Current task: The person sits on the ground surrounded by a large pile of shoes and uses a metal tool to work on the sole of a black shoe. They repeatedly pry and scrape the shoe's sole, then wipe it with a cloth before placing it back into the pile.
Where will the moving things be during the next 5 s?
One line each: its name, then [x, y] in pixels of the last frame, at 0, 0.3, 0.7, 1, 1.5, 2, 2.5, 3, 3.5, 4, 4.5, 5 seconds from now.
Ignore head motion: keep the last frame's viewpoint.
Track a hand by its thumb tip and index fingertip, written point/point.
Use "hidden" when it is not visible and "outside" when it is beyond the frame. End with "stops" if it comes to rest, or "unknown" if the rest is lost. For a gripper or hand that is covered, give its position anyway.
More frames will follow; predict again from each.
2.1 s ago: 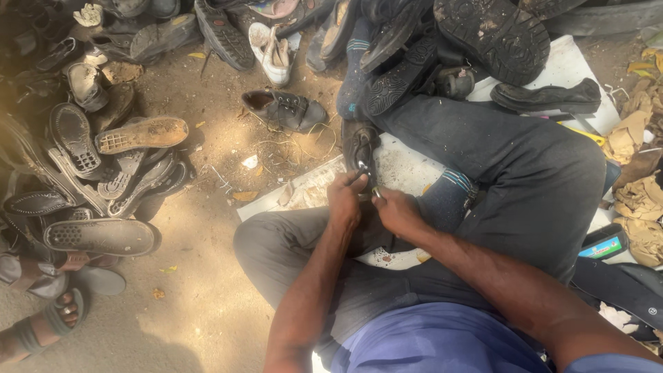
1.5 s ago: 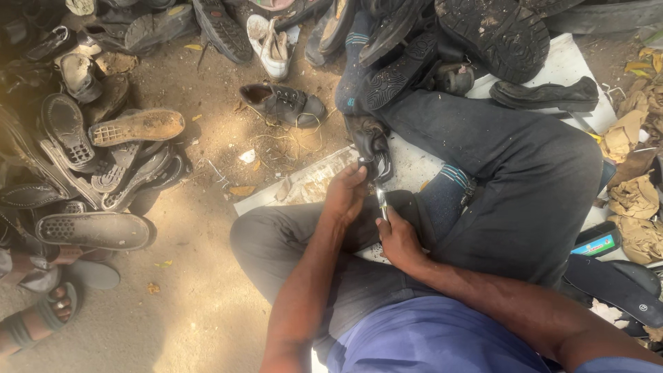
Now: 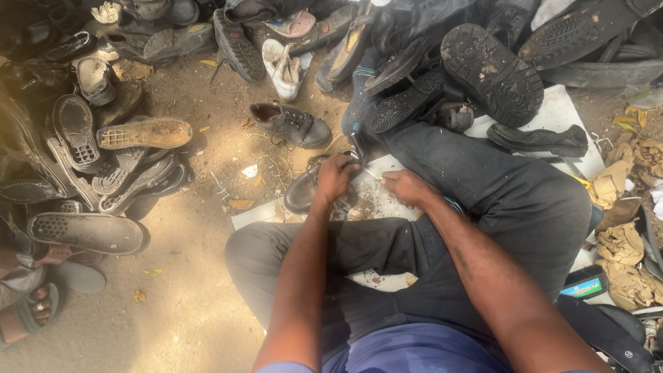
metal knife: [375, 176] [374, 184] [371, 190] [368, 196] outside [392, 203] [362, 176] [356, 184] [369, 203] [376, 196] [368, 198] [375, 233]
small black shoe with strap: [316, 186] [315, 188] [319, 183] [321, 178] [321, 182] [331, 186] [332, 170] [331, 168] [341, 172] [340, 178] [344, 183] [351, 185]
left hand: [358, 165]/[357, 162] [357, 164]/[356, 163] [352, 158]/[349, 152] [344, 156]/[344, 155] [353, 169]/[347, 163] [342, 163]/[338, 161] [344, 156]/[343, 156] [337, 155]/[340, 155] [350, 172]/[324, 160] [344, 171]/[330, 172] [336, 167]/[330, 172] [335, 169]/[332, 172]
right hand: [384, 182]/[382, 190] [380, 187]/[382, 195] [381, 193]/[383, 194] [371, 203]/[376, 207] [643, 49]/[625, 26] [398, 215]/[393, 211] [366, 184]/[369, 185] [360, 192]/[361, 195] [370, 208]/[372, 207] [379, 202]/[381, 200] [375, 204]/[376, 205] [380, 237]/[383, 240]

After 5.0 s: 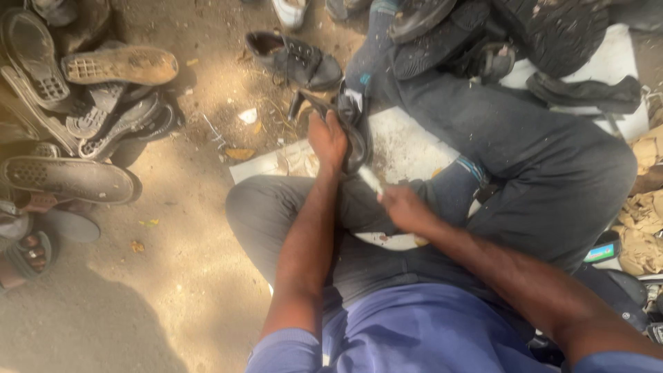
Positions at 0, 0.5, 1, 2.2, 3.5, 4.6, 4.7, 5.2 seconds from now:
metal knife: [373, 183] [372, 182] [366, 163] [340, 98] [341, 109] [356, 149] [375, 165] [375, 146]
small black shoe with strap: [347, 130] [355, 127] [357, 124] [331, 136] [333, 140] [317, 139] [293, 141] hidden
black sole with white stitching: hidden [376, 132] [378, 125] [366, 147] [367, 146] [352, 131] stops
left hand: [330, 112]/[326, 114] [324, 108]/[332, 115] [327, 114]/[335, 115] [328, 105]/[322, 104] [324, 104]/[318, 112] [305, 115]/[296, 103] [286, 118]/[277, 108] [481, 125]/[474, 106]
right hand: [379, 188]/[381, 191] [369, 199]/[371, 198] [358, 180]/[360, 179] [345, 113]/[349, 108] [350, 130]/[351, 127] [371, 159]/[366, 147] [378, 168]/[375, 160] [386, 168]/[390, 152]

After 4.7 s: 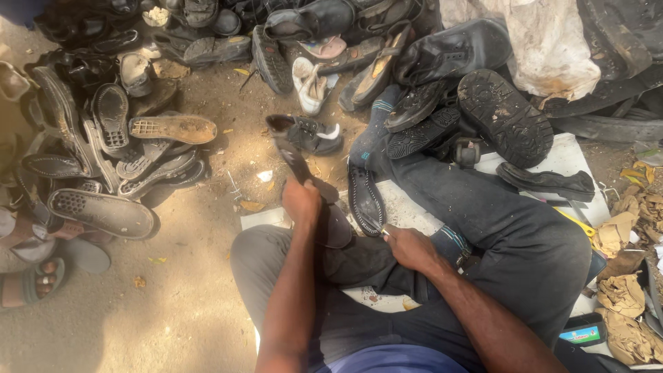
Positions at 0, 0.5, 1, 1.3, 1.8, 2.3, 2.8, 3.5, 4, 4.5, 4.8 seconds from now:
metal knife: [382, 230] [384, 215] [382, 203] [388, 192] [394, 188] [377, 213] [388, 214] [368, 207] [368, 205] [374, 221] [368, 237]
black sole with white stitching: [365, 199] [365, 199] [374, 200] [375, 199] [200, 164] [127, 137] stops
small black lace-up shoe: [307, 134] [307, 134] [307, 134] [307, 134] [307, 134] [318, 161] [329, 152] [348, 173] [350, 177] stops
pale yellow thread: hidden [461, 222] [463, 251] stops
left hand: [314, 180]/[308, 172] [469, 202]/[463, 187] [355, 204]/[354, 207] [369, 207]/[358, 213] [213, 180]/[224, 186] [315, 136]/[303, 132] [344, 157]/[311, 130] [360, 174]/[344, 172] [361, 172]/[348, 169] [359, 167]/[351, 168] [358, 167]/[349, 169]
right hand: [385, 233]/[383, 227] [393, 236]/[398, 223] [390, 223]/[394, 212] [394, 212]/[398, 203] [397, 208]/[400, 199] [384, 228]/[386, 220] [390, 222]/[391, 215] [376, 213]/[374, 207] [378, 214]/[376, 207] [380, 227]/[379, 223] [376, 245]/[374, 235]

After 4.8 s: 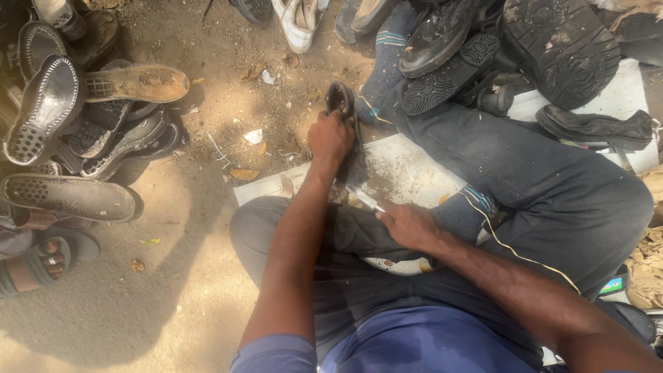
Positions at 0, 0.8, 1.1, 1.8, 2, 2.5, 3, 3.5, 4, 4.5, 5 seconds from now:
metal knife: [368, 201] [379, 181] [382, 172] [377, 184] [370, 178] [366, 180] [357, 168] [362, 170] [389, 154] [393, 156] [400, 161]
small black lace-up shoe: [346, 135] [346, 152] [336, 144] [336, 142] [335, 142] [336, 139] [336, 129] [324, 139] [336, 146] [356, 144] [358, 149]
left hand: [349, 118]/[339, 121] [359, 138]/[335, 115] [374, 159]/[371, 149] [369, 143]/[364, 138] [366, 138]/[359, 139] [357, 123]/[355, 131] [337, 114]/[341, 120] [345, 142]/[341, 128] [337, 130]/[331, 124] [362, 160]/[355, 126] [360, 152]/[361, 138]
right hand: [377, 211]/[374, 198] [382, 188]/[381, 182] [388, 176]/[384, 165] [379, 195]/[379, 185] [371, 185]/[372, 179] [363, 190]/[368, 185] [356, 184]/[360, 180] [372, 183]/[371, 177] [402, 163]/[405, 160] [397, 164]/[402, 162] [402, 172]/[403, 165]

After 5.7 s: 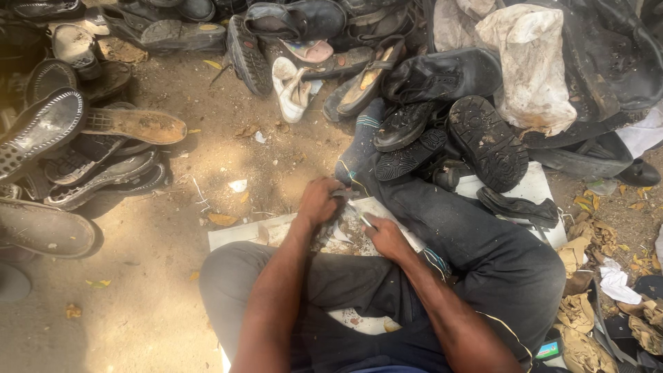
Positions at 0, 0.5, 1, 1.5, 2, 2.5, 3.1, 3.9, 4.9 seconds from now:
metal knife: [360, 216] [347, 246] [350, 222] [343, 245] [361, 247] [384, 234] [377, 245] [380, 253] [379, 237]
small black lace-up shoe: [337, 202] [328, 202] [335, 205] [341, 205] [343, 203] [354, 205] [360, 208] [361, 212] [356, 197]
left hand: [347, 195]/[344, 196] [342, 190]/[345, 186] [343, 187]/[346, 183] [346, 182]/[347, 179] [332, 219]/[328, 213] [360, 219]/[354, 217] [363, 218]/[363, 215] [355, 210]/[358, 203] [358, 211]/[347, 206]
right hand: [364, 230]/[363, 217] [352, 262]/[350, 246] [352, 231]/[350, 221] [343, 263]/[345, 251] [367, 265]/[365, 245] [386, 246]/[385, 227] [378, 264]/[382, 250] [373, 263]/[382, 246] [375, 257]/[375, 247]

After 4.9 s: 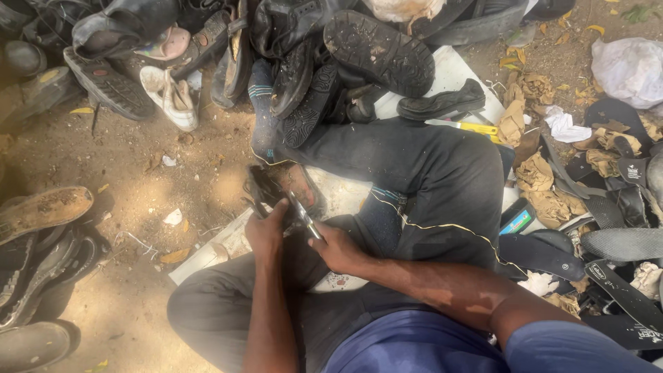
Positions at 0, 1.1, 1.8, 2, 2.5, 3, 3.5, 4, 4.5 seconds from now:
metal knife: [307, 220] [250, 181] [292, 231] [300, 231] [319, 230] [292, 213] [296, 222] stops
small black lace-up shoe: [271, 192] [246, 203] [245, 214] [231, 218] [283, 187] hidden hidden hidden hidden
reddish-brown worn sole: [302, 190] [292, 215] [282, 194] stops
dusty black shoe with treaded sole: [293, 81] [293, 81] [293, 81] [293, 81] [293, 81] [293, 81] [268, 75] [199, 109] [165, 66]
large black leather shoe: [300, 23] [300, 23] [300, 23] [300, 23] [300, 23] [300, 23] [288, 6] [208, 18] outside
left hand: [278, 205]/[270, 203] [250, 197]/[243, 203] [246, 206]/[235, 207] [226, 214]/[210, 213] [279, 182]/[256, 182] [354, 130]/[335, 117] [255, 108]/[248, 116] [142, 146]/[164, 153] [215, 1]/outside
right hand: [310, 241]/[308, 232] [269, 195]/[266, 181] [304, 234]/[292, 213] [293, 233]/[292, 230] [321, 231]/[311, 215] [320, 229]/[314, 219] [314, 232]/[305, 214] stops

